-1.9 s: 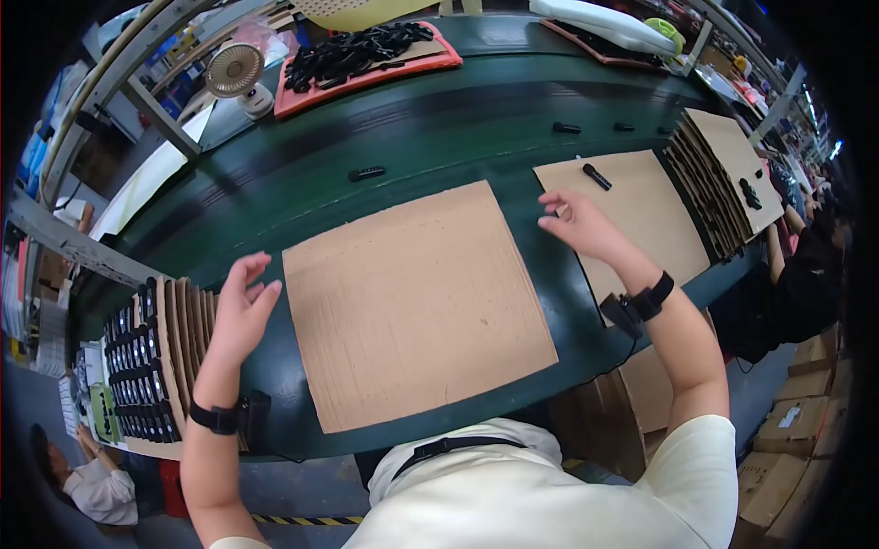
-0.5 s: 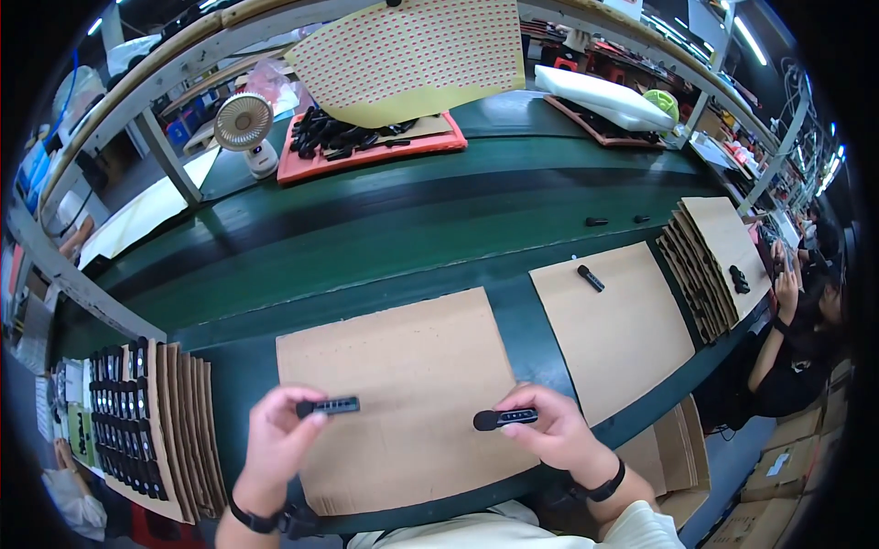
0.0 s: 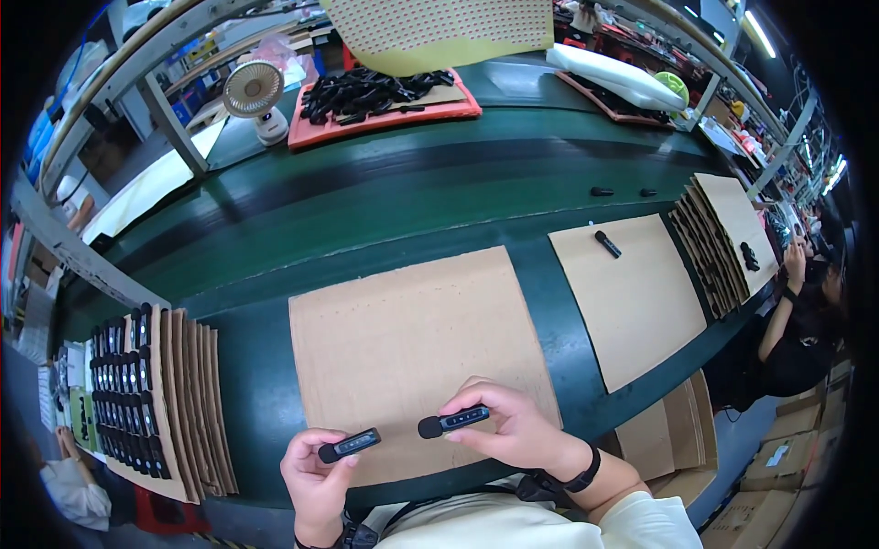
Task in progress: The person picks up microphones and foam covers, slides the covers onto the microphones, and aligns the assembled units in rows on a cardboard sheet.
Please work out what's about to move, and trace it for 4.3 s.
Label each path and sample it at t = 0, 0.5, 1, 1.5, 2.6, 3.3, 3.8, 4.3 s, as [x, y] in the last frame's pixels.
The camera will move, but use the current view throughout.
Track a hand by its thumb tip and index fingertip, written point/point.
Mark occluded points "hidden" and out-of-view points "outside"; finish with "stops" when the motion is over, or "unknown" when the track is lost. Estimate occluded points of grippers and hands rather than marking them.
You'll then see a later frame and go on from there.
black microphone with foam cover: [349, 445] [382, 450] [389, 455] [385, 453] [389, 451] [260, 336] [279, 328] [280, 320]
black microphone with foam cover: [453, 420] [458, 433] [457, 435] [454, 435] [402, 444] [303, 359] [307, 325] [304, 321]
left hand: [351, 452]/[331, 435] [392, 461]/[379, 441] [403, 469]/[391, 449] [404, 468]/[391, 450] [402, 460]/[398, 444] [291, 336]/[287, 326] [320, 345]/[312, 329] [322, 330]/[313, 301]
right hand: [449, 439]/[442, 413] [460, 450]/[457, 428] [460, 452]/[458, 431] [460, 453]/[455, 432] [432, 452]/[416, 440] [365, 352]/[354, 337] [365, 334]/[349, 322] [362, 331]/[336, 298]

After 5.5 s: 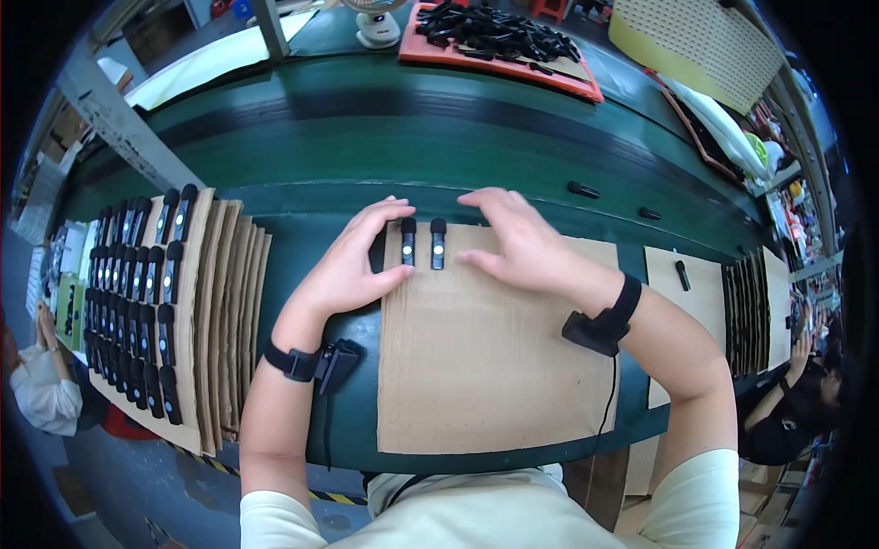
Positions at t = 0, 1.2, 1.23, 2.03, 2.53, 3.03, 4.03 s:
black microphone with foam cover: [584, 189] [487, 293] [487, 295] [500, 318] [499, 313] [469, 249] [467, 243]
black microphone with foam cover: [650, 213] [650, 213] [650, 213] [650, 213] [650, 213] [650, 213] [549, 186]
left hand: [404, 269]/[411, 212] [465, 316]/[472, 276] [465, 320]/[473, 282] [467, 327]/[480, 305] [462, 316]/[479, 301] [432, 273]/[438, 238] [438, 264]/[438, 242]
right hand: [471, 253]/[467, 201] [518, 311]/[515, 276] [519, 314]/[516, 278] [503, 334]/[506, 303] [479, 273]/[468, 284] [466, 225]/[469, 222] [557, 195]/[556, 180]

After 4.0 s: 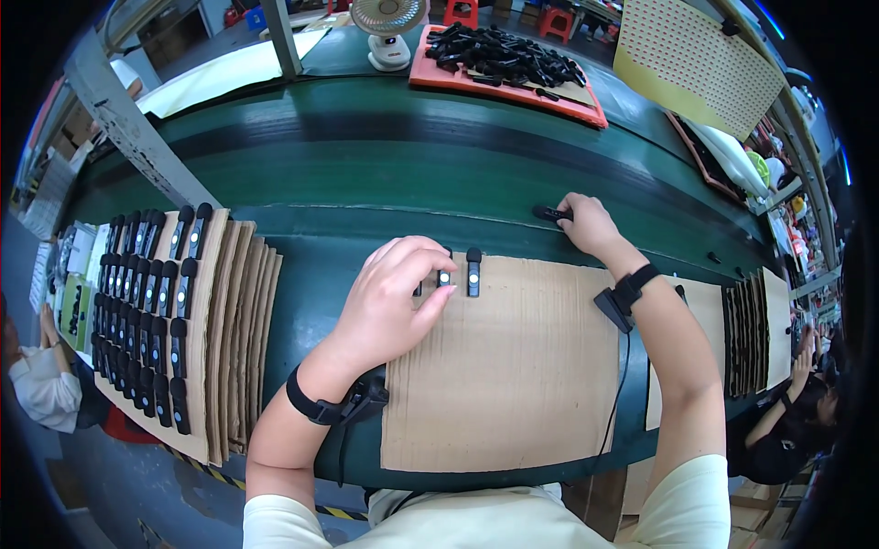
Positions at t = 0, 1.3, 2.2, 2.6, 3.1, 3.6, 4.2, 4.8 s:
black microphone with foam cover: [554, 214] [494, 329] [499, 294] [500, 275] stops
black microphone with foam cover: [680, 292] [680, 292] [680, 292] [680, 292] [682, 296] [614, 279] [523, 361] [534, 374]
left hand: [445, 291]/[446, 270] [468, 335]/[478, 311] unknown
right hand: [561, 222]/[560, 207] [497, 335]/[498, 310] [507, 322]/[504, 306] [508, 307]/[506, 285] [667, 301]/[674, 285] [607, 298]/[611, 277] [527, 385]/[532, 355] [519, 388]/[530, 362]

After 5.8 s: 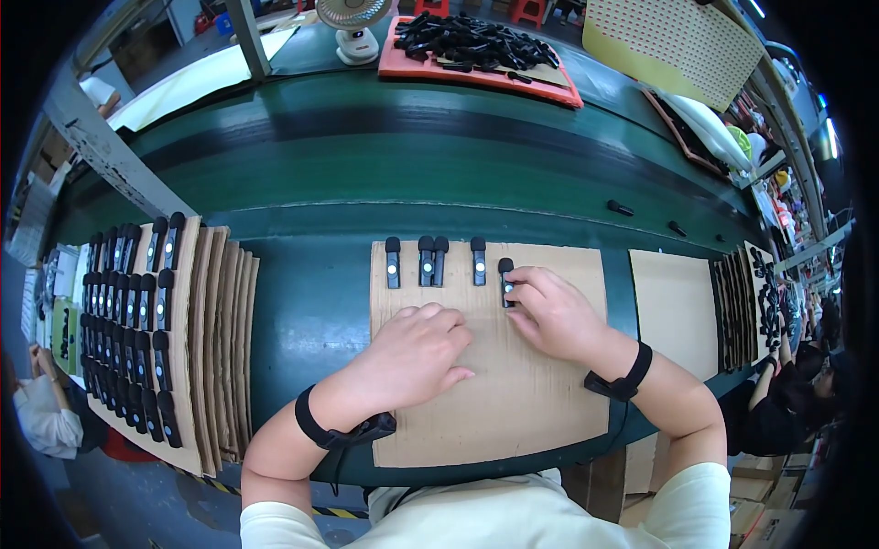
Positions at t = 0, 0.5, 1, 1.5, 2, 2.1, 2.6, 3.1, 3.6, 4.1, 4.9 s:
black microphone with foam cover: [507, 283] [506, 262] stops
black microphone with foam cover: [619, 207] [619, 207] [599, 204] [529, 311] [519, 354] [518, 356] [510, 364] [512, 364] [513, 364] [535, 276] [529, 260]
left hand: [465, 373]/[463, 344] [466, 376]/[463, 345] [462, 378]/[462, 345] [482, 353]/[488, 307] [488, 374]/[499, 342] [487, 379]/[498, 345] [490, 381]/[502, 351] [489, 380]/[503, 354] [483, 375]/[495, 352] [480, 381]/[473, 348] [473, 387]/[469, 352]
right hand: [519, 313]/[515, 298] [517, 288]/[516, 266] [602, 212]/[606, 198] [548, 326]/[549, 297] [519, 378]/[532, 346] [520, 377]/[532, 347] [507, 388]/[520, 353] [503, 390]/[519, 349] [513, 378]/[523, 357] [547, 296]/[548, 284] [542, 274]/[546, 256]

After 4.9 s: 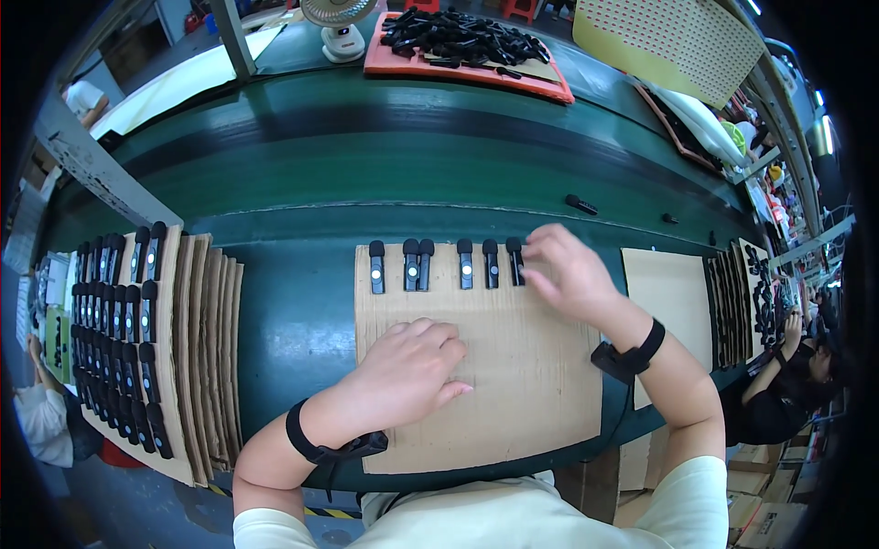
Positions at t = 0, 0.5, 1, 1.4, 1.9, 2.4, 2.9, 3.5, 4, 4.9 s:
black microphone with foam cover: [581, 205] [579, 204] [493, 343] [495, 363] [492, 371] [505, 372] [547, 279] [543, 265] stops
black microphone with foam cover: [670, 218] [670, 218] [670, 218] [670, 218] [670, 218] [670, 218] [670, 218] [670, 218] [670, 218] [533, 359]
left hand: [462, 391]/[457, 356] [466, 390]/[464, 357] [472, 374]/[473, 328] [475, 384]/[482, 346] [470, 385]/[481, 361] [480, 383]/[480, 365] [471, 383]/[467, 357] [461, 386]/[458, 360] [462, 386]/[456, 360] [484, 389]/[492, 341]
right hand: [532, 274]/[535, 256] [588, 215]/[591, 204] [535, 361]/[538, 334] [522, 378]/[529, 350] [510, 390]/[523, 362] [497, 388]/[511, 363] [555, 298]/[558, 279] [550, 294]/[549, 281] [590, 231]/[592, 213] [555, 373]/[559, 345]

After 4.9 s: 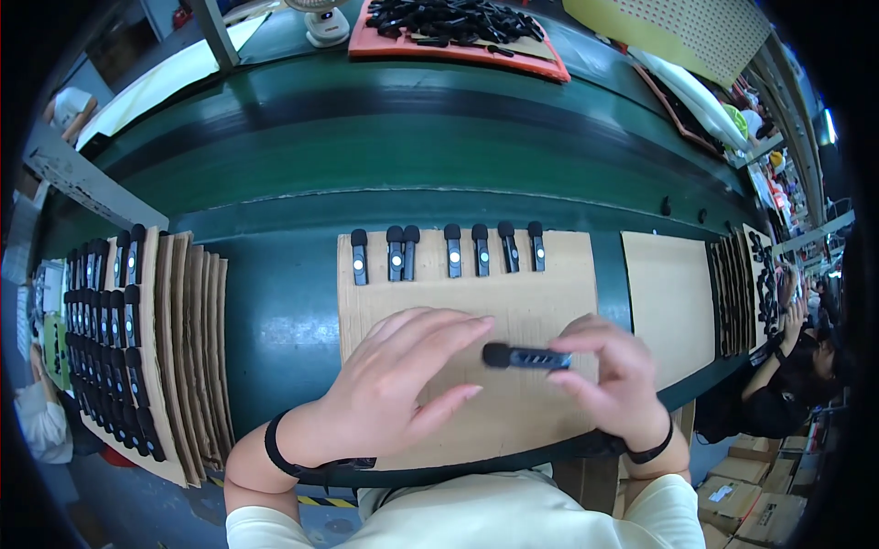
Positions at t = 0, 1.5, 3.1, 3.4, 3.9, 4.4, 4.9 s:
black microphone with foam cover: [526, 357] [530, 344] [566, 251] stops
black microphone with foam cover: [665, 206] [665, 206] [618, 194] [604, 182] [532, 390] [539, 410] [534, 414]
left hand: [474, 388]/[482, 337] [462, 392]/[465, 366] [456, 406]/[458, 370] [466, 414]/[473, 379] [480, 407]/[491, 365] [477, 408]/[484, 375] [467, 404]/[485, 385]
right hand: [552, 369]/[556, 340] [534, 344]/[540, 321] [621, 201]/[620, 188] [606, 193]/[604, 177] [530, 408]/[540, 376] [503, 413]/[520, 379] [494, 412]/[510, 375]

